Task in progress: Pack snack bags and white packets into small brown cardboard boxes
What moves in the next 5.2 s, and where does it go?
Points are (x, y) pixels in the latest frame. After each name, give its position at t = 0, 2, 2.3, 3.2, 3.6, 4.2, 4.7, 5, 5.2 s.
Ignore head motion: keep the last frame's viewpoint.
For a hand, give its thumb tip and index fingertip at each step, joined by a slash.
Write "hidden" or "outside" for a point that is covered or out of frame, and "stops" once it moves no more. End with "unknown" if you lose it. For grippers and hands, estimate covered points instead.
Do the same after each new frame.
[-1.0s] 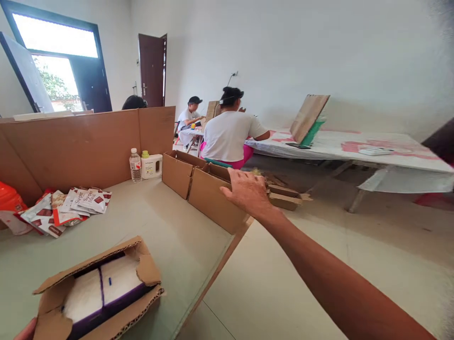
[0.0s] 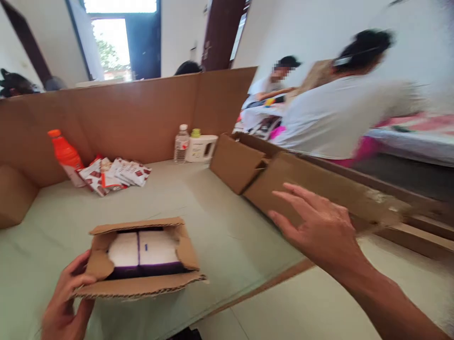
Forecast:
cardboard box with tissue packs: (140, 262) hidden (117, 229) (91, 251) (90, 256) (97, 255) outside outside outside
open cardboard box with notched flaps: (240, 161) (231, 153) (227, 167) stops
right hand: (270, 210)/(264, 193) (232, 165)/(229, 162) (207, 198)/(204, 180) (141, 250)/(144, 214) (132, 226)/(138, 197) (139, 247)/(135, 222) (71, 259)/(63, 238) (20, 242)/(12, 227) (12, 243)/(1, 225)

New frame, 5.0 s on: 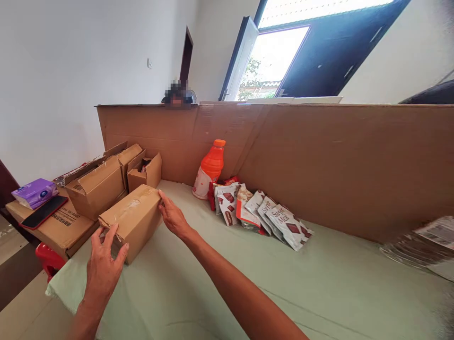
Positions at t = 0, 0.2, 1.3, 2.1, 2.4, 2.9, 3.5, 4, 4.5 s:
cardboard box with tissue packs: (133, 221) (124, 212) (128, 197) stops
left hand: (123, 242)/(117, 226) (118, 228)/(111, 215) unknown
right hand: (160, 207)/(156, 191) (150, 203)/(148, 184) unknown

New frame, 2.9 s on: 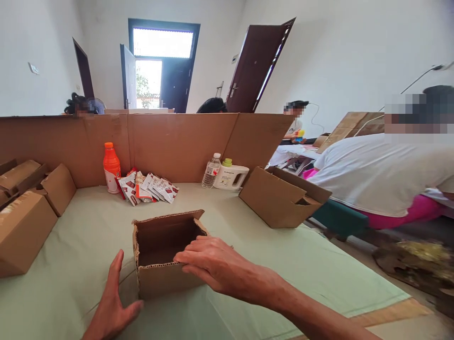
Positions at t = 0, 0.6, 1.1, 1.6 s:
small open cardboard box: (169, 253) (173, 251) (168, 242) (167, 248)
left hand: (138, 294)/(121, 253) (149, 285)/(133, 237) (141, 277)/(130, 233) (140, 284)/(127, 237)
right hand: (184, 266)/(183, 270) (195, 272)/(188, 275) (196, 268)/(188, 273) (203, 266)/(201, 276)

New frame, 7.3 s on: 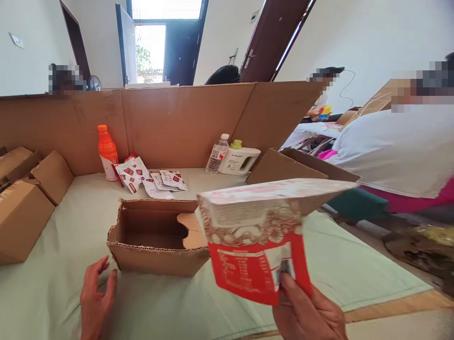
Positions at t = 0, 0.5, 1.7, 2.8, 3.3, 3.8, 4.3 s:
red and beige snack bag: (257, 241) (154, 282) (148, 306) (148, 305) (153, 312) (161, 311) (163, 315)
right hand: (273, 274)/(263, 268) (182, 305)/(174, 327) (172, 291)/(164, 281) (184, 285)/(175, 275) (179, 287)/(176, 272) (190, 293)/(188, 279) (190, 303)/(187, 278)

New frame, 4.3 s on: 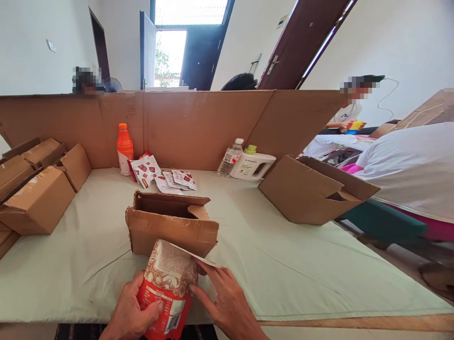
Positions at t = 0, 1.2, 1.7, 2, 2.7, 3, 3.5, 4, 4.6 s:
red and beige snack bag: (169, 287) (172, 324) (171, 329) (178, 325) (202, 184) (183, 190) (171, 197) (178, 211) (176, 219)
left hand: (161, 303)/(160, 291) outside/(164, 322) outside/(169, 330) (157, 334)/(169, 314) (153, 196)/(158, 184) (153, 192)/(159, 185) (139, 193)/(142, 192) unknown
right hand: (194, 281)/(193, 260) (185, 313)/(185, 312) (183, 314)/(187, 329) (186, 310)/(195, 326) (211, 184)/(209, 181) (195, 186)/(191, 189) (184, 200)/(174, 200) (200, 205)/(194, 212) (200, 209)/(193, 213)

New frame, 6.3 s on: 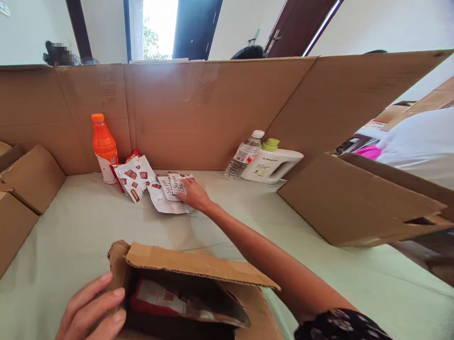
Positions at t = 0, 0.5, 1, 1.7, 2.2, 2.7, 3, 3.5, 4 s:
white packet with brown squares: (179, 185) (188, 183) (227, 174) hidden hidden (179, 279) (152, 274) (167, 293) (161, 291)

